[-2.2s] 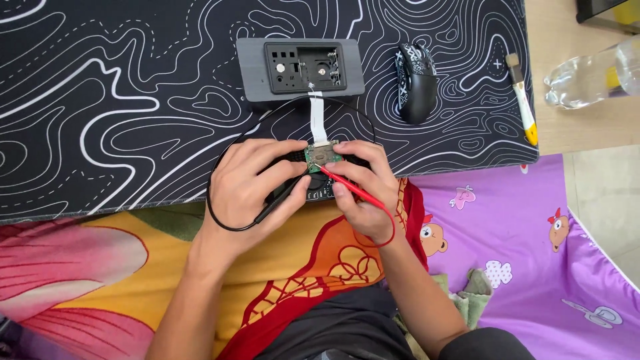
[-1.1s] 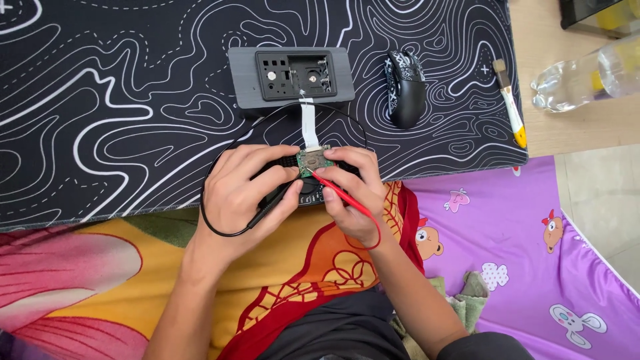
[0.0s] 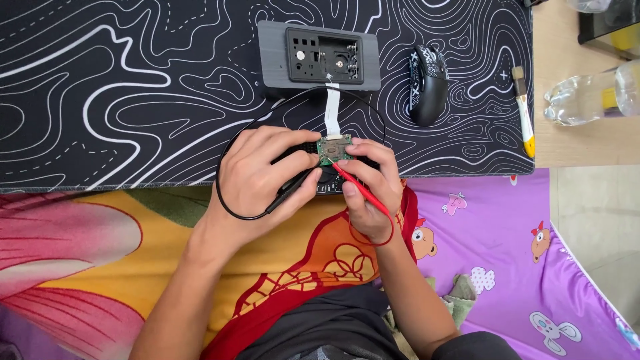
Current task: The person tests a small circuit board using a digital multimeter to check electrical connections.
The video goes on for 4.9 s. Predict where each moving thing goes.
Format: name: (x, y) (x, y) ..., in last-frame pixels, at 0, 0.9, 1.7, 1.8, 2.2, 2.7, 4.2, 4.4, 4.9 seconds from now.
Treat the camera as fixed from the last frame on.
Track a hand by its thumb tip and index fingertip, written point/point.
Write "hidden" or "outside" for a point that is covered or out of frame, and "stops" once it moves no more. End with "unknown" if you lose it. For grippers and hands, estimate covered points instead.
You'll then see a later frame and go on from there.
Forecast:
red multimeter probe: (360, 187) (360, 186) (379, 173) (385, 172) (391, 159) stops
black multimeter probe: (288, 193) (288, 193) (291, 196) (292, 195) (292, 196) (297, 196) (290, 180) (286, 173) (285, 181)
right hand: (343, 182)/(339, 163) (339, 184)/(336, 162) (360, 172)/(354, 153) (366, 169)/(359, 152) (367, 157)/(361, 143) (369, 157)/(360, 149) (354, 153)/(352, 150) (352, 148)/(350, 146) (357, 157)/(355, 147)

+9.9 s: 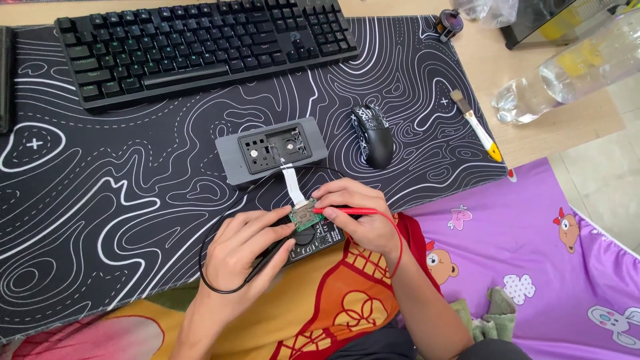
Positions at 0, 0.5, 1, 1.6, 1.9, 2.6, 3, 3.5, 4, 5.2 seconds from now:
black multimeter probe: (264, 261) (265, 260) (264, 261) (263, 263) (263, 260) (267, 256) (264, 260) (265, 259) (266, 254) (261, 223)

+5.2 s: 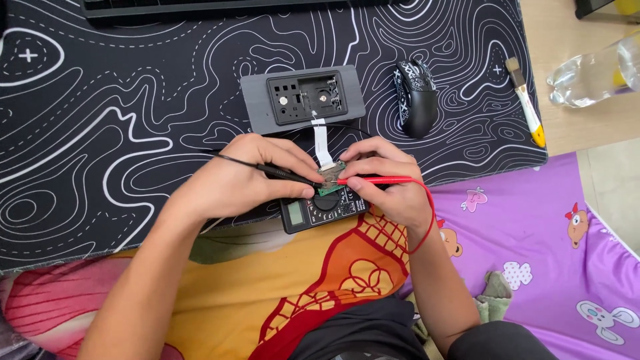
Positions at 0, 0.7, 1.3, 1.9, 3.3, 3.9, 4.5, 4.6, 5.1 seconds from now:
black multimeter probe: (285, 174) (290, 169) (287, 178) (285, 186) (284, 175) (283, 171) (292, 173) (295, 174) (301, 183)
left hand: (309, 198)/(321, 183) (308, 192)/(318, 178) (311, 196)/(322, 181) (313, 193)/(320, 183) (306, 190)/(309, 180) (302, 188)/(308, 179) (298, 182)/(302, 178) (298, 181)/(302, 177) (298, 184)/(308, 181)

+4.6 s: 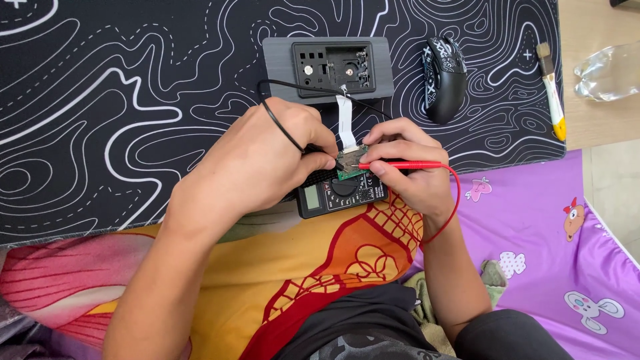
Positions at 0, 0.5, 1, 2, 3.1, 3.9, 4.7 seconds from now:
black multimeter probe: (318, 154) (325, 165) (318, 177) (317, 179) (318, 171) (313, 170) (319, 177)
left hand: (321, 162)/(326, 158) (322, 165)/(332, 162) (322, 174)/(330, 168) (318, 174)/(319, 173) (316, 166)/(322, 167) (318, 168)/(325, 166) (305, 172)/(320, 172)

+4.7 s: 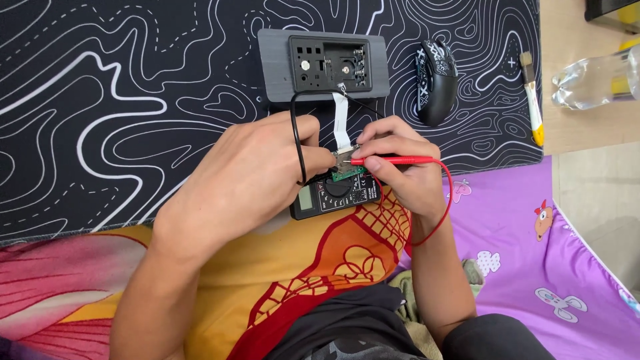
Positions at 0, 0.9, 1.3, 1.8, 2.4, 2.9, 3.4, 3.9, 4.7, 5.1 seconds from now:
red multimeter probe: (394, 160) (402, 158) (408, 155) (400, 158) (405, 156) (405, 155) (402, 162) stops
right hand: (366, 161)/(358, 155) (377, 156)/(368, 152) (384, 152)/(375, 150) (374, 157)/(365, 150) stops

